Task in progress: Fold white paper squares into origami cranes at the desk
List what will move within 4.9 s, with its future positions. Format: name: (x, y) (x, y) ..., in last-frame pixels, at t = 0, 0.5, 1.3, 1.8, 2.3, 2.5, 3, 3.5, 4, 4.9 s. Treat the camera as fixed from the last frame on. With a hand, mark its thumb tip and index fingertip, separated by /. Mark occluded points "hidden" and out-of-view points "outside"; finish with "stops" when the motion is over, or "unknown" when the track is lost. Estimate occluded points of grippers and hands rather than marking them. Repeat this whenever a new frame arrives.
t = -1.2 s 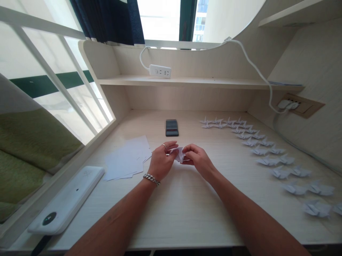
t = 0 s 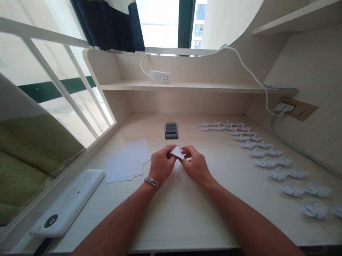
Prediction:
left hand: (177, 153)/(177, 146) (177, 155)/(180, 147) (180, 156)/(182, 150) (179, 154)/(179, 151) (180, 152)/(179, 151) (181, 154)/(180, 152) (182, 155)/(182, 149) (180, 156)/(180, 148) (182, 155)/(182, 151) (185, 154)/(181, 152)
right hand: (180, 156)/(181, 150) (185, 155)/(183, 150) (184, 150)/(181, 150) (181, 148)/(178, 151) (180, 154)/(178, 151) (179, 156)/(178, 151) (181, 151)/(180, 151) stops

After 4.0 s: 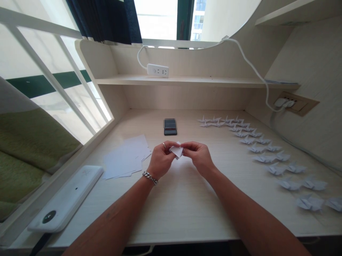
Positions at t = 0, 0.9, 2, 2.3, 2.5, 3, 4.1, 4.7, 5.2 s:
partly folded white origami paper: (177, 151) (180, 150) (182, 150) (181, 150) (181, 150) (182, 151) (180, 159) stops
left hand: (180, 151)/(180, 147) (184, 150)/(180, 148) (181, 148)/(181, 147) (182, 149)/(181, 148) (181, 149)/(181, 147) (181, 148)/(180, 149) (184, 155)/(180, 159) stops

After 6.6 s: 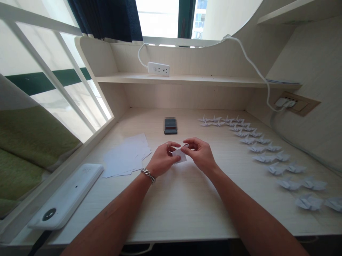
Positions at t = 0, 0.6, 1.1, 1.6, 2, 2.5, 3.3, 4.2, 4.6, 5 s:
partly folded white origami paper: (180, 154) (184, 150) (180, 148) (180, 153) (180, 152) (179, 148) (181, 147) stops
left hand: (182, 158)/(180, 148) (185, 159)/(183, 151) (183, 153)/(179, 147) (179, 151)/(179, 149) (181, 150)/(178, 145) (181, 149)/(178, 151) (179, 147)/(177, 149) (182, 147)/(178, 138) (180, 146)/(179, 142) (181, 147)/(179, 141)

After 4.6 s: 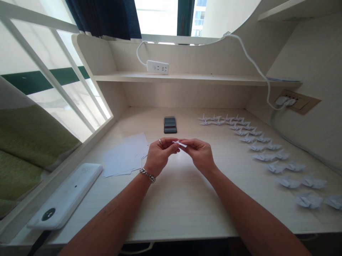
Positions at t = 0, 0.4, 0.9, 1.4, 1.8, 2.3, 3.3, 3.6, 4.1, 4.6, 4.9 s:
partly folded white origami paper: (180, 144) (180, 144) (180, 144) (179, 146) (180, 143) (176, 153) (178, 155) (179, 149) (174, 146) (178, 149) (175, 149)
left hand: (180, 145)/(178, 141) (181, 146)/(178, 140) (180, 147)/(179, 140) (176, 143)/(178, 140) (178, 144)/(177, 137) (182, 152)/(180, 144) (179, 144)/(180, 143) (176, 142)/(179, 138) (178, 146)/(174, 139) (179, 149)/(179, 140) (176, 149)/(178, 141)
right hand: (181, 147)/(182, 143) (181, 147)/(182, 143) (181, 147)/(182, 143) (182, 148)/(180, 144) (185, 141)/(184, 138) (183, 147)/(181, 146) (182, 150)/(182, 150) (184, 147)/(183, 147) (180, 148)/(181, 142) (184, 147)/(178, 143) (181, 150)/(177, 144)

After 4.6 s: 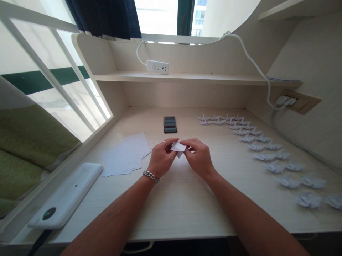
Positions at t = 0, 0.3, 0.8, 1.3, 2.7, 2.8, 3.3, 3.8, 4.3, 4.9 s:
left hand: (179, 149)/(179, 140) (176, 149)/(178, 140) (178, 147)/(180, 142) (181, 148)/(182, 142) (186, 155)/(183, 140) (186, 154)/(183, 140) (183, 154)/(183, 141) (186, 152)/(182, 140) (186, 152)/(180, 140) (186, 157)/(183, 141)

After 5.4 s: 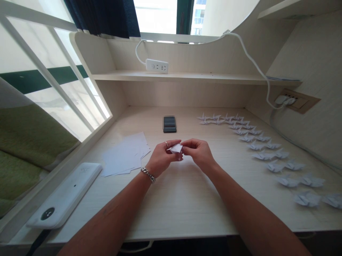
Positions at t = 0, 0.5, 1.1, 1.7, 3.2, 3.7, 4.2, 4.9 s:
left hand: (185, 156)/(182, 142) (182, 151)/(182, 145) (180, 142)/(180, 146) (181, 145)/(181, 147) (184, 151)/(181, 153) (184, 152)/(182, 153) (184, 152)/(182, 154) (181, 146)/(179, 148)

